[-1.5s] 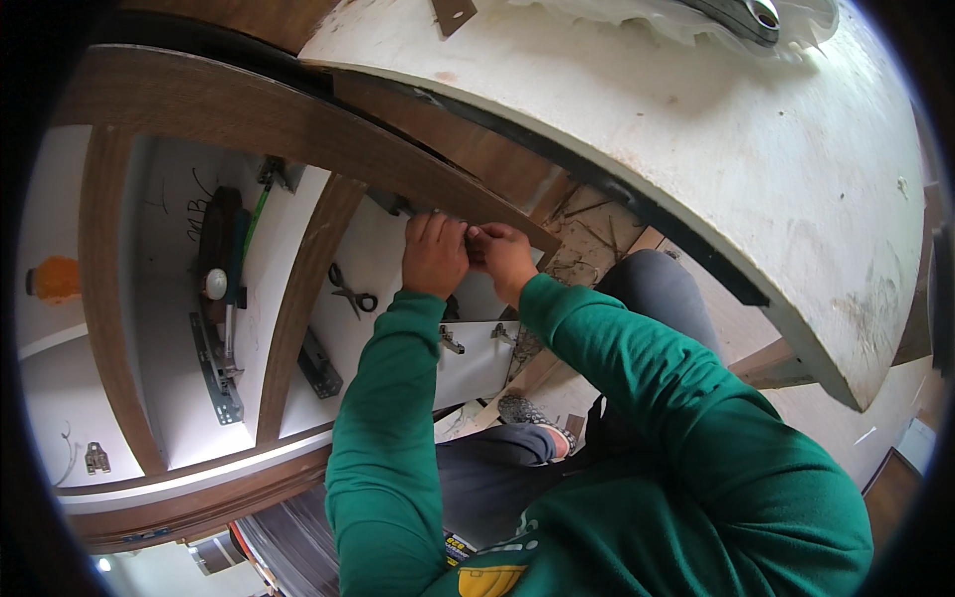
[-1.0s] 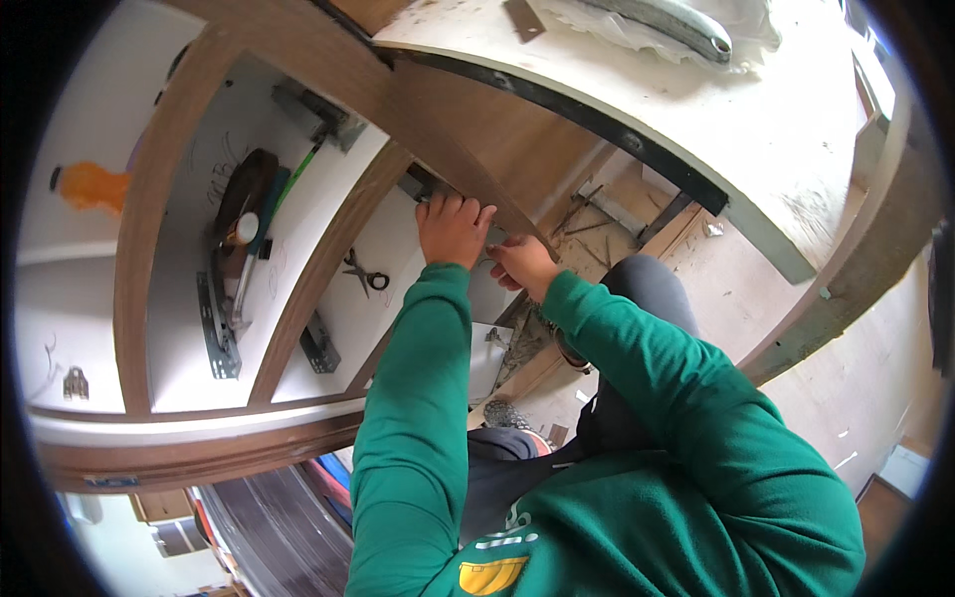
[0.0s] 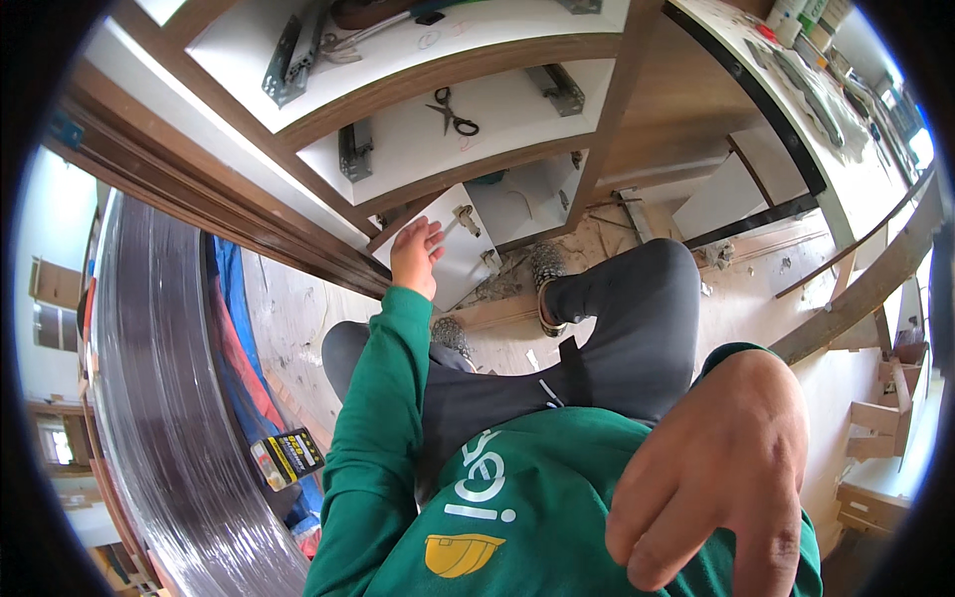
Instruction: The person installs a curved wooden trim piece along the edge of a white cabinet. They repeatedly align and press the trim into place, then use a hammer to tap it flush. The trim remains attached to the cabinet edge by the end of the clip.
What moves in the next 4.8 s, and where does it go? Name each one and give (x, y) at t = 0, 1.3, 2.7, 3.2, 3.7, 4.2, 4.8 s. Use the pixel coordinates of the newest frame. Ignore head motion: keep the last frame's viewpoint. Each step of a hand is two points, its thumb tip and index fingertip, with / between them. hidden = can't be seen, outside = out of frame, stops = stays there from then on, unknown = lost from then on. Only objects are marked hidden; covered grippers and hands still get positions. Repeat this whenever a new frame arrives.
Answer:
claw hammer with teal grip: (391, 21) (398, 17) (409, 14) outside outside outside (383, 34)
left hand: (426, 226)/(424, 219) (439, 207)/(442, 207) (458, 213)/(410, 192) stops
right hand: outside (397, 12)/(388, 12) (431, 15)/(388, 18) (426, 3)/outside (440, 7)/(422, 14) (455, 6)/(435, 3) (397, 39)/(392, 33)

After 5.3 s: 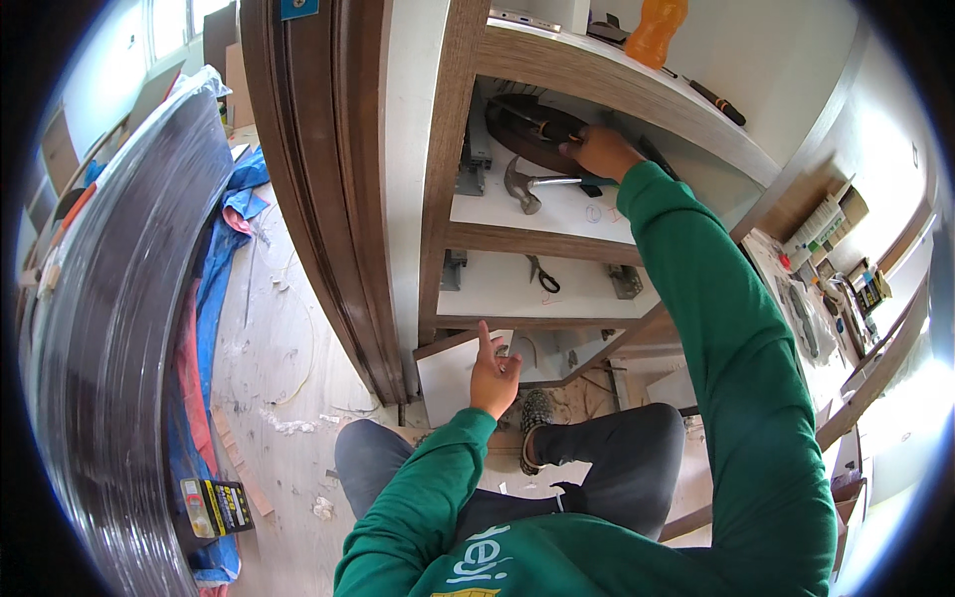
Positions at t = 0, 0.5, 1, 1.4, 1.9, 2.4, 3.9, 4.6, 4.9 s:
file with black and orange handle: (549, 128) (655, 194) (697, 418) (677, 410) (641, 432) (597, 405) (444, 380) (453, 375) (479, 374)
left hand: (516, 358)/(478, 323) (521, 359)/(512, 343) (662, 438)/(666, 399) (623, 416)/(619, 383) (541, 422)/(598, 389) (526, 414)/(550, 369) (450, 383)/(428, 363) (457, 373)/(440, 349) (478, 374)/(462, 346)
right hand: (566, 143)/(578, 145) (669, 233)/(677, 234) (710, 416)/(701, 406) (694, 404)/(679, 375) (648, 448)/(650, 394) (636, 385)/(604, 363) (444, 330)/(430, 341) (444, 329)/(429, 342) (470, 328)/(455, 340)

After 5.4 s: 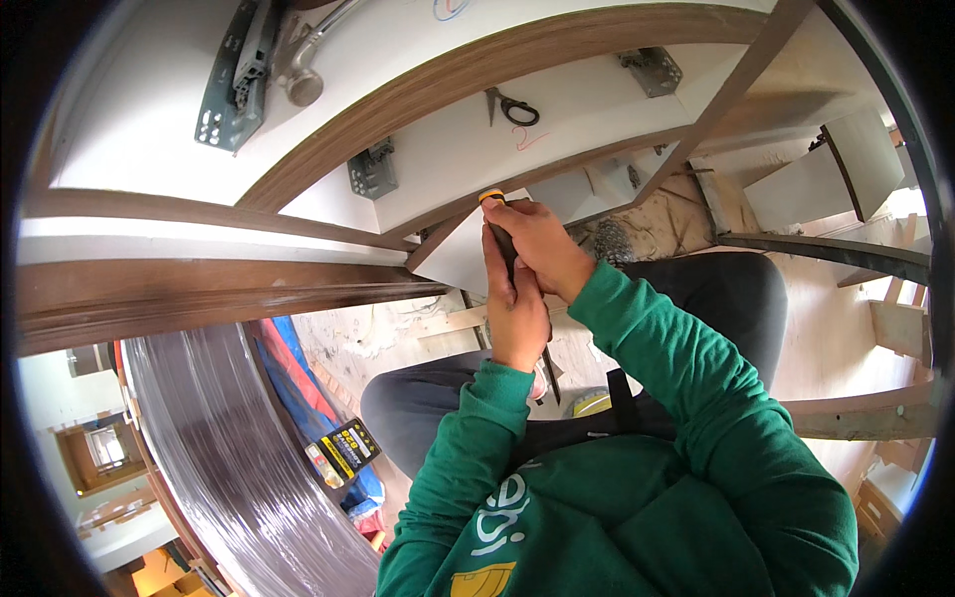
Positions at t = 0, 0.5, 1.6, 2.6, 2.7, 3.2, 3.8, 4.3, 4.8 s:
file with black and orange handle: (512, 269) (574, 249) (643, 219) (688, 192) (689, 189) (675, 250) (669, 249) stops
small thin metal blade: hidden hidden hidden hidden hidden (492, 335) (490, 323) (489, 314) (686, 308)
left hand: (518, 256)/(488, 222) (577, 239)/(545, 203) (658, 201)/(624, 167) (712, 195)/(681, 153) (715, 196)/(684, 151) (485, 281)/(497, 288) (480, 288)/(491, 311) (508, 313)/(501, 295) (685, 307)/(668, 296)
right hand: (487, 205)/(489, 226) (556, 181)/(547, 201) (636, 156)/(622, 168) (685, 144)/(671, 153) (685, 144)/(671, 153) (710, 192)/(699, 199) (711, 196)/(694, 202) (700, 193)/(693, 204) (676, 196)/(682, 201)

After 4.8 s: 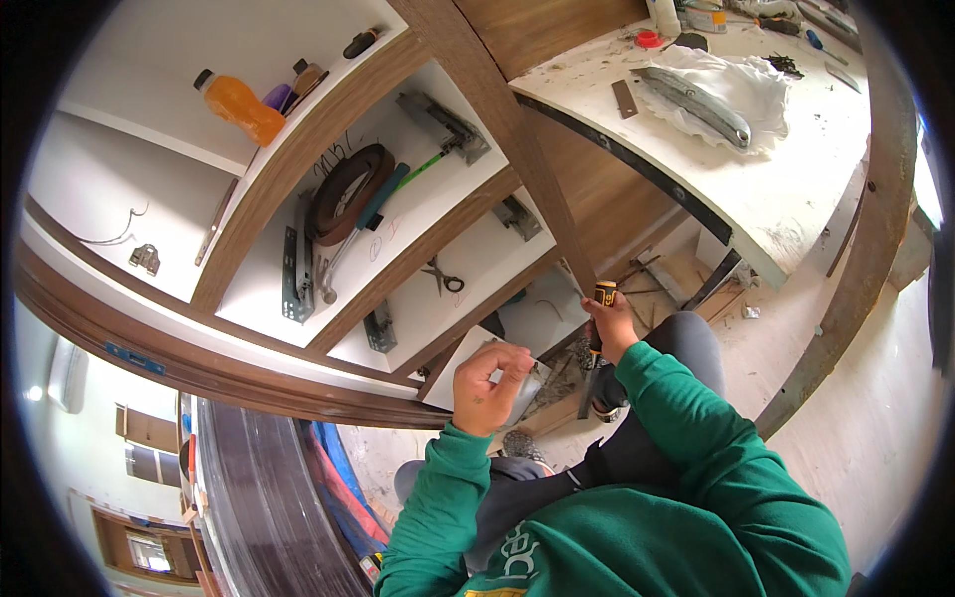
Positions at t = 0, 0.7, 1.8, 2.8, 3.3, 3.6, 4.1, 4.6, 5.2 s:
file with black and orange handle: (595, 343) (588, 332) (578, 318) (594, 347) (595, 355) (589, 359) (570, 364) (568, 372) (491, 397)
small thin metal blade: (536, 363) hidden (525, 344) hidden hidden hidden hidden hidden hidden
left hand: (526, 361)/(525, 360) outside (513, 340)/(513, 338) (443, 377)/(416, 379) (434, 353)/(414, 366) (439, 354)/(418, 364) (426, 368)/(431, 358) (420, 364)/(431, 355) (425, 363)/(417, 367)
right hand: (585, 297)/(596, 298) (570, 306)/(583, 303) (560, 315)/(568, 288) (580, 317)/(580, 302) (583, 319)/(580, 312) (577, 327)/(573, 320) (562, 335)/(561, 325) (559, 344)/(559, 336) (513, 428)/(490, 386)

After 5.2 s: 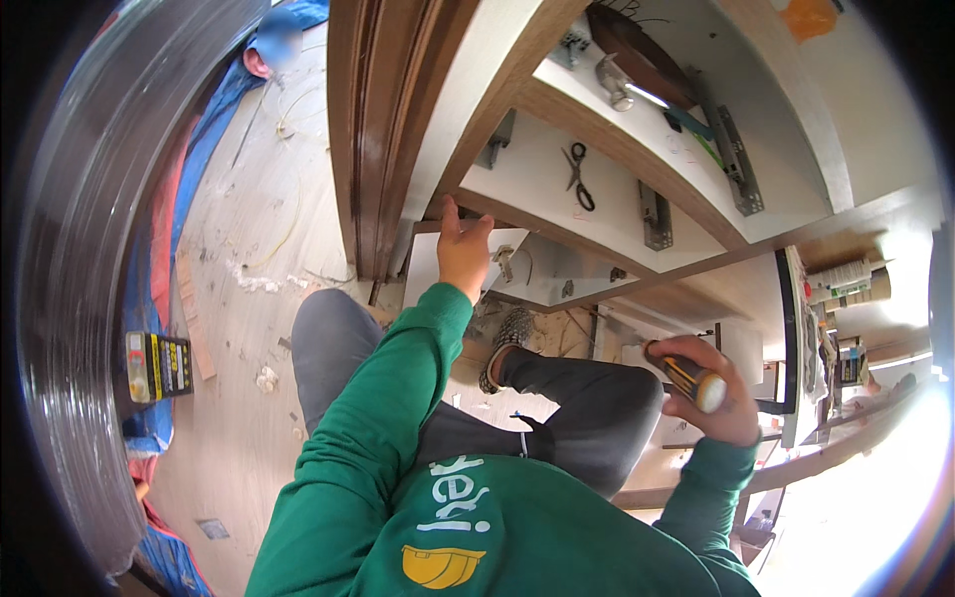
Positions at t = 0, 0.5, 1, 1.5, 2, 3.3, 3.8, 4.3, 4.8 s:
claw hammer with teal grip: (666, 106) (666, 106) (666, 106) (666, 106) (645, 93) (524, 297) (486, 264) (484, 249) (483, 251)
file with black and orange handle: (675, 372) (648, 261) (557, 170) (532, 158) (539, 151) stops
left hand: (488, 216)/(447, 198) (506, 223)/(455, 202) (510, 230)/(458, 204) (512, 237)/(456, 206) (514, 230)/(461, 196) (385, 178)/(381, 173) (375, 176)/(378, 174) stops
right hand: (665, 407)/(671, 360) (625, 338)/(632, 294) (539, 192)/(541, 161) (528, 178)/(533, 153) (655, 97)/(642, 69) (513, 307)/(518, 304) (474, 266)/(488, 263) (474, 249)/(492, 251) (473, 253)/(489, 256)

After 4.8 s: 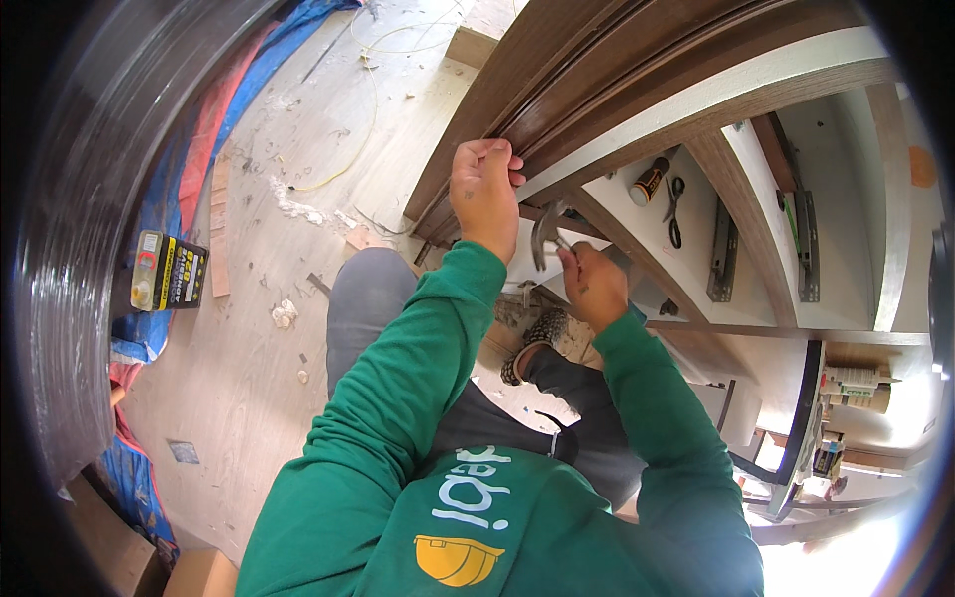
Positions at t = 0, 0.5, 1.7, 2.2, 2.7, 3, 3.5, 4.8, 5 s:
claw hammer with teal grip: (567, 252) (574, 241) (570, 248) (588, 245) (576, 254) (585, 270) (571, 357) (546, 363) (544, 363)
left hand: (501, 143)/(503, 144) (501, 144)/(503, 147) (501, 141)/(504, 145) (500, 142)/(503, 146) (501, 143)/(502, 146) (517, 160)/(519, 163) (606, 234)/(554, 196) (597, 231)/(552, 194) (595, 229)/(552, 194)
right hand: (562, 253)/(574, 260) (562, 247)/(575, 255) (562, 249)/(577, 257) (575, 245)/(586, 253) (574, 246)/(586, 255) (578, 271)/(591, 280) (569, 359)/(574, 362) (548, 363)/(550, 366) (548, 364)/(550, 370)

